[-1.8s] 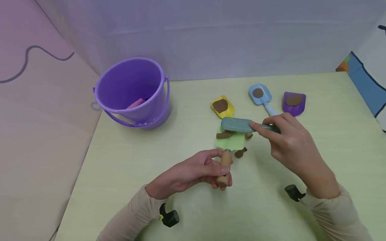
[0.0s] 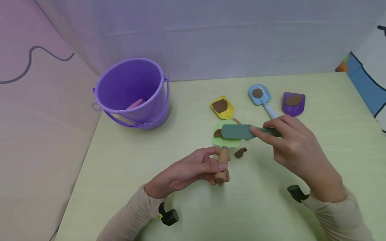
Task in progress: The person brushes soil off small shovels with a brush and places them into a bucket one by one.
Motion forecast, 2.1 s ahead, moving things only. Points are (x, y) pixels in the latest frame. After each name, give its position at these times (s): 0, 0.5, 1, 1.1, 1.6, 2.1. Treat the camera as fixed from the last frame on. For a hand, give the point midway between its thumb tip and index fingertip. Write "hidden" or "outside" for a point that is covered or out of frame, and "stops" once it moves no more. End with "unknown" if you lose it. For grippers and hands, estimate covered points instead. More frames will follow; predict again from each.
dark green brush: (249, 132) (253, 124) (250, 130) (251, 129) (254, 123) hidden
long brown soil clump: (218, 133) (223, 122) (219, 131) (219, 130) (225, 128) hidden
right hand: (263, 133) (266, 127) (265, 130) (265, 130) (269, 125) unknown

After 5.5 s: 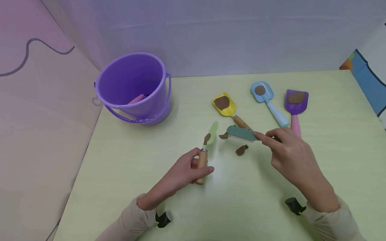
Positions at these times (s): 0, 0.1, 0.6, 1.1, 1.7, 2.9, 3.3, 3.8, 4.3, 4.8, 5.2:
light green shovel with wooden handle: (205, 149) (208, 151) (215, 157) (215, 159) (214, 159) (213, 154) (214, 154) (215, 156) (215, 155) (215, 155) (217, 160)
dark green brush: (252, 135) (251, 135) (249, 134) (239, 144) (240, 144) (238, 147) (241, 142) (244, 138) (239, 145) (241, 143) (246, 138)
small brown soil clump: (207, 139) (211, 141) (219, 147) (221, 150) (219, 150) (216, 141) (219, 144) (221, 144) (220, 147) (219, 144) (224, 139)
left hand: (209, 166) (210, 168) (214, 174) (210, 173) (208, 172) (206, 170) (208, 169) (208, 171) (208, 170) (208, 170) (209, 176)
right hand: (264, 140) (264, 139) (261, 138) (253, 147) (253, 148) (252, 152) (254, 148) (258, 146) (253, 152) (255, 148) (259, 145)

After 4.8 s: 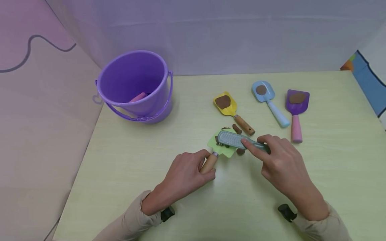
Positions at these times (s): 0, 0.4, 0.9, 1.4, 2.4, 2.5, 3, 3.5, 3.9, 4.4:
light green shovel with wooden handle: (217, 154) (218, 159) (217, 158) (217, 160) (203, 150) (201, 147) (196, 138) (179, 113) (146, 84) hidden
dark green brush: (242, 142) (247, 137) (244, 142) (248, 139) (267, 131) (267, 131) (268, 133) (269, 133) (268, 133) hidden
small brown soil clump: (220, 143) (225, 139) (222, 144) (226, 141) (235, 142) stops
left hand: (209, 169) (210, 175) (210, 173) (209, 175) (196, 165) (194, 161) (190, 149) (170, 130) (143, 101) unknown
right hand: (256, 148) (260, 144) (258, 149) (262, 146) (277, 138) stops

